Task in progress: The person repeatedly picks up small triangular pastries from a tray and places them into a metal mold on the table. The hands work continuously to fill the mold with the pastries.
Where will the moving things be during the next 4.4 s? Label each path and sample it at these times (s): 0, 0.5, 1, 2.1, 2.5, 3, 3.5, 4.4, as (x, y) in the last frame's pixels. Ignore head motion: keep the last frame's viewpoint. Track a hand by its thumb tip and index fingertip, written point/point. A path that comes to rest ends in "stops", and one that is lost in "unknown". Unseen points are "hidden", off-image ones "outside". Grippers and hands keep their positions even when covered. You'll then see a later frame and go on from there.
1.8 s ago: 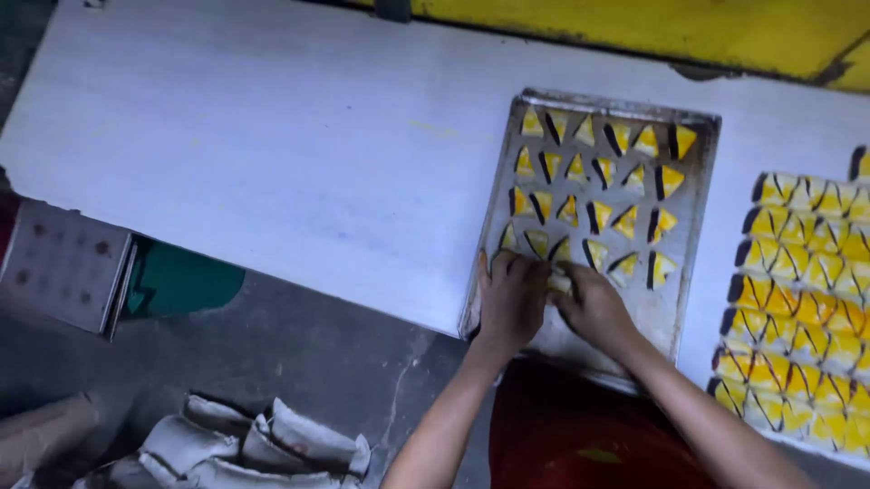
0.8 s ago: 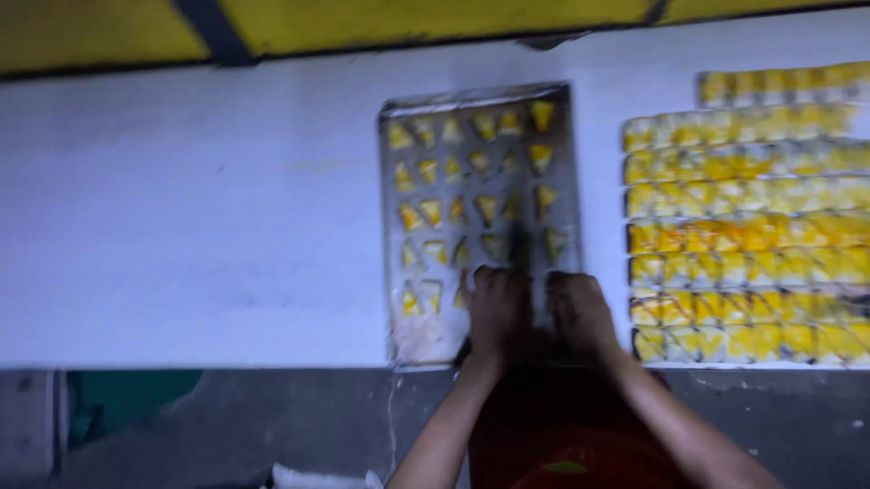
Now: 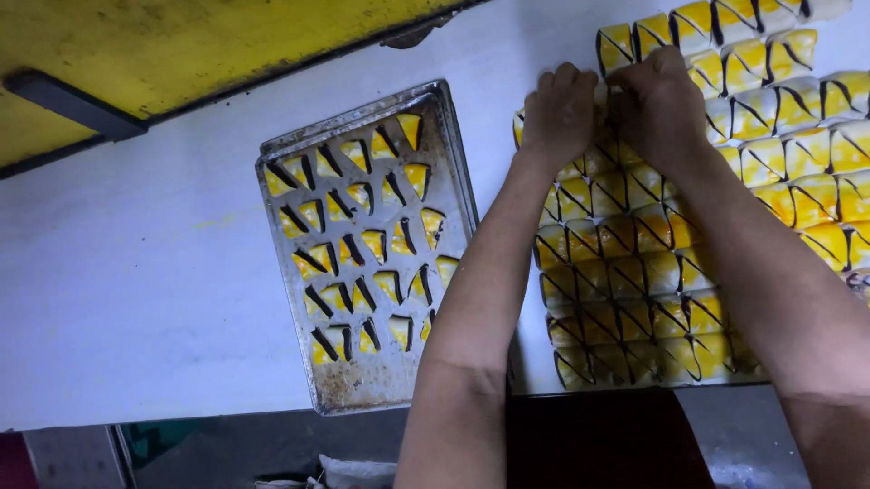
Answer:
metal baking tray: (374, 247) (374, 247) (374, 247) (374, 247) (374, 247) (381, 267) (393, 264) (387, 292)
bunch of yellow triangular pastries: (578, 115) (541, 126) (464, 328) (403, 378) (440, 363) (216, 413) stops
left hand: (587, 108)/(592, 88) (501, 139)/(523, 114) (415, 355)/(424, 337) (365, 403)/(354, 384) (382, 400)/(386, 389) (287, 404)/(271, 376) (269, 378)/(278, 373) (258, 400)/(278, 381)
right hand: (620, 94)/(610, 77) (553, 140)/(544, 113) (486, 342)/(474, 311) (371, 424)/(364, 373) (411, 398)/(410, 353) (478, 378)/(488, 348) (490, 371)/(487, 356) (462, 359)/(455, 342)

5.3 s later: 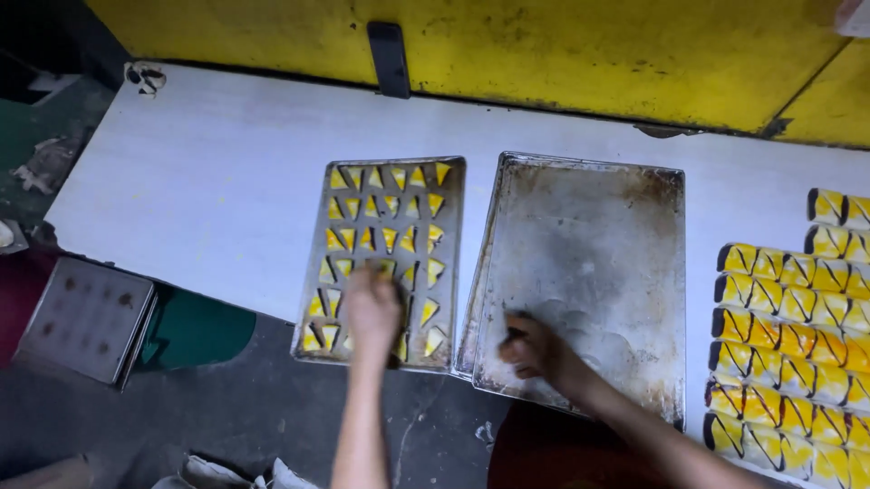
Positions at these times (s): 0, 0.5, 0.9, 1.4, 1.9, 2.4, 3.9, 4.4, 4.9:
bunch of yellow triangular pastries: (764, 265) (764, 265) (764, 265) (796, 261) (761, 257) (595, 208) (634, 190) (594, 182) (597, 190)
bunch of yellow triangular pastries: (761, 296) (761, 296) (761, 296) (761, 296) (761, 296) (761, 296) (761, 296) (761, 296) (795, 298)
left hand: (378, 280)/(377, 265) (499, 272)/(490, 279) (682, 258)/(682, 240) (806, 276)/(829, 248) (751, 264)/(770, 239) (584, 207)/(587, 189) (627, 180)/(629, 167) (664, 192)/(662, 175) (820, 300)/(818, 284)
right hand: (507, 341)/(507, 315) (634, 371)/(669, 332) (825, 322)/(829, 303) (850, 259)/(843, 244) (778, 270)/(779, 244) (600, 205)/(603, 188) (635, 185)/(641, 151) (692, 181)/(707, 147) (841, 300)/(836, 282)

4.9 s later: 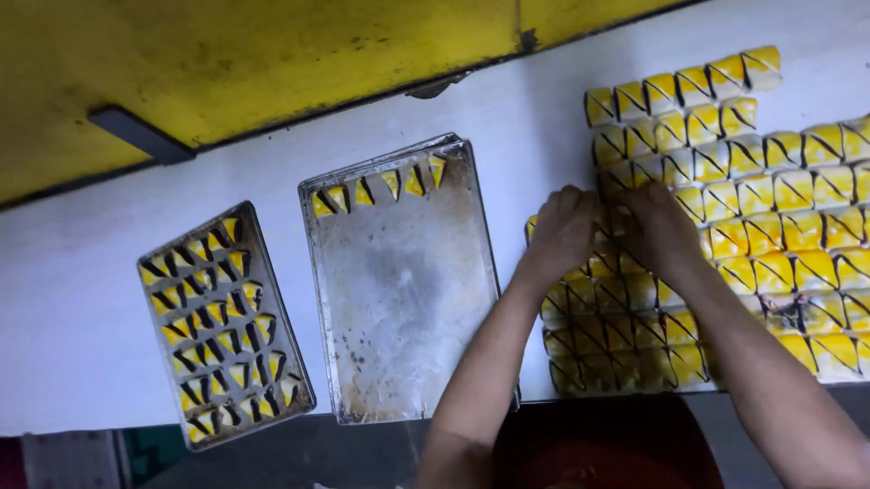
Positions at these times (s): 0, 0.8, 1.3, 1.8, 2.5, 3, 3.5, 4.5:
bunch of yellow triangular pastries: (591, 224) (552, 235) (341, 237) (369, 227) (420, 213) (438, 212) (389, 228) (389, 228)
bunch of orange-yellow triangular pastries: (587, 264) (587, 264) (587, 264) (587, 264) (587, 264) (587, 264) (611, 264) (476, 295)
left hand: (597, 228)/(594, 211) (540, 242)/(546, 211) (318, 254)/(311, 237) (339, 243)/(338, 227) (403, 223)/(390, 207) (425, 231)/(426, 210) (607, 259)/(607, 242) (446, 307)/(453, 289)
right hand: (619, 218)/(611, 200) (554, 256)/(540, 210) (321, 249)/(332, 234) (339, 249)/(342, 227) (400, 229)/(399, 186) (448, 207)/(443, 201) (633, 270)/(629, 249) (467, 315)/(460, 284)

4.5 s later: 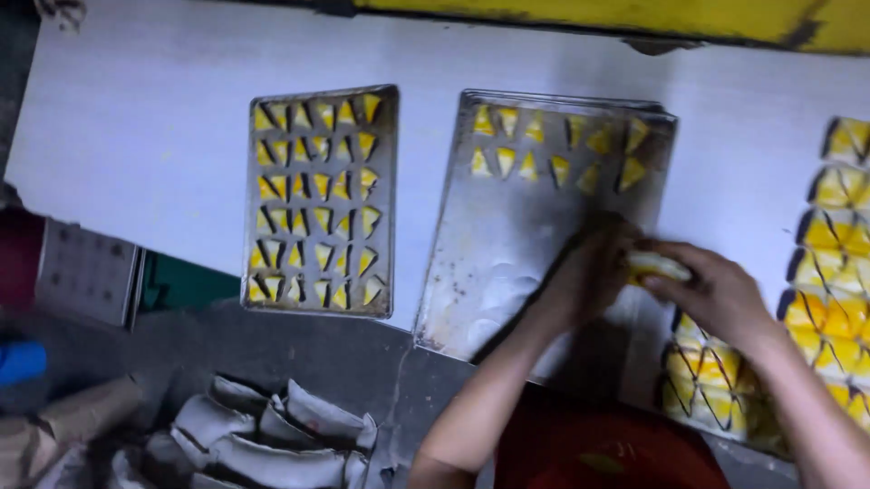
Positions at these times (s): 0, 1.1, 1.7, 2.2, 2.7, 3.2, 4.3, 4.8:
bunch of orange-yellow triangular pastries: (652, 266) (558, 206) (615, 221) (561, 215) (548, 212) stops
bunch of yellow triangular pastries: (700, 330) (700, 330) (700, 330) (700, 330) (775, 341) (722, 319) (516, 245) (566, 265)
left hand: (625, 266)/(642, 251) (520, 203)/(525, 191) (583, 222)/(585, 205) (678, 240)/(687, 227) (783, 371)/(811, 349) (710, 340)/(729, 313) (484, 249)/(493, 239) (553, 257)/(560, 247)
right hand: (647, 282)/(644, 249) (544, 212)/(544, 195) (613, 227)/(623, 201) (771, 257)/(770, 245) (827, 349)/(825, 331) (733, 348)/(749, 312) (504, 258)/(512, 234) (554, 281)/(570, 236)

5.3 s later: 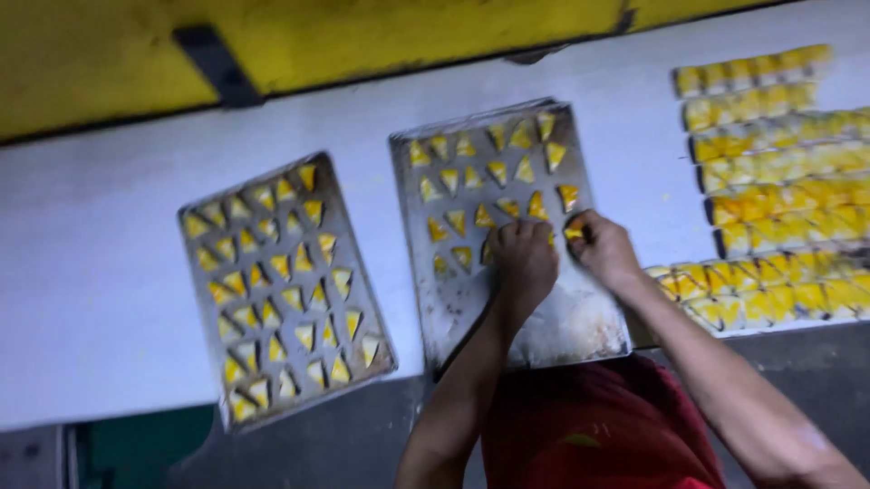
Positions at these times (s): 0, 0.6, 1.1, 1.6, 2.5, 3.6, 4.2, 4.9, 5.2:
bunch of yellow triangular pastries: (564, 234) (503, 254) stops
bunch of orange-yellow triangular pastries: (687, 281) (687, 281) (692, 283) (677, 278) (476, 293) (552, 290) (544, 296) (516, 295) (516, 296)
left hand: (548, 249)/(547, 230) (713, 273)/(715, 252) (704, 287)/(700, 243) (659, 279)/(656, 267) (443, 308)/(440, 292) (533, 300)/(530, 289) (581, 293)/(581, 279) (590, 284)/(597, 265) (645, 288)/(652, 266)
right hand: (574, 242)/(571, 227) (764, 271)/(749, 258) (753, 283)/(729, 259) (690, 292)/(681, 264) (462, 312)/(462, 288) (556, 296)/(555, 275) (659, 308)/(653, 280) (626, 272)/(618, 266) (777, 297)/(776, 281)

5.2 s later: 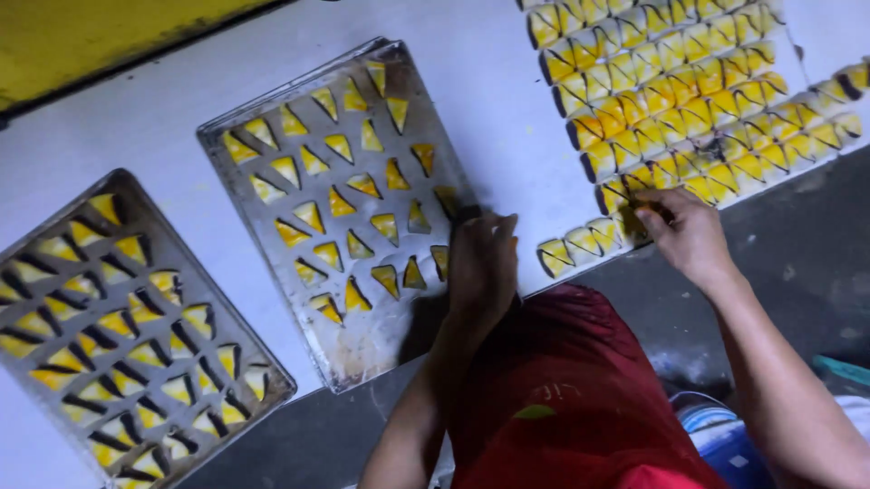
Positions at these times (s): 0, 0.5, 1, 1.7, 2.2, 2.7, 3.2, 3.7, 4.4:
metal baking tray: (351, 215) (351, 215) (351, 215) (351, 215) (351, 215) (351, 215) (351, 215) (351, 215) (366, 204)
bunch of yellow triangular pastries: (580, 244) (611, 233) (566, 250) (573, 254) (406, 337) (360, 349) (386, 333) (428, 323) (399, 337)
left hand: (512, 241)/(514, 216) (617, 251)/(608, 213) (570, 266)/(557, 236) (560, 261)/(556, 247) (398, 358)/(386, 342) (341, 355)/(343, 339) (369, 339)/(362, 331) (405, 324)/(408, 316) (330, 329)/(346, 333)
right hand: (642, 212)/(640, 194) (633, 225)/(623, 205) (593, 261)/(585, 232) (579, 270)/(572, 250) (420, 342)/(414, 320) (365, 365)/(359, 341) (392, 349)/(383, 322) (432, 333)/(417, 278) (509, 283)/(506, 260)

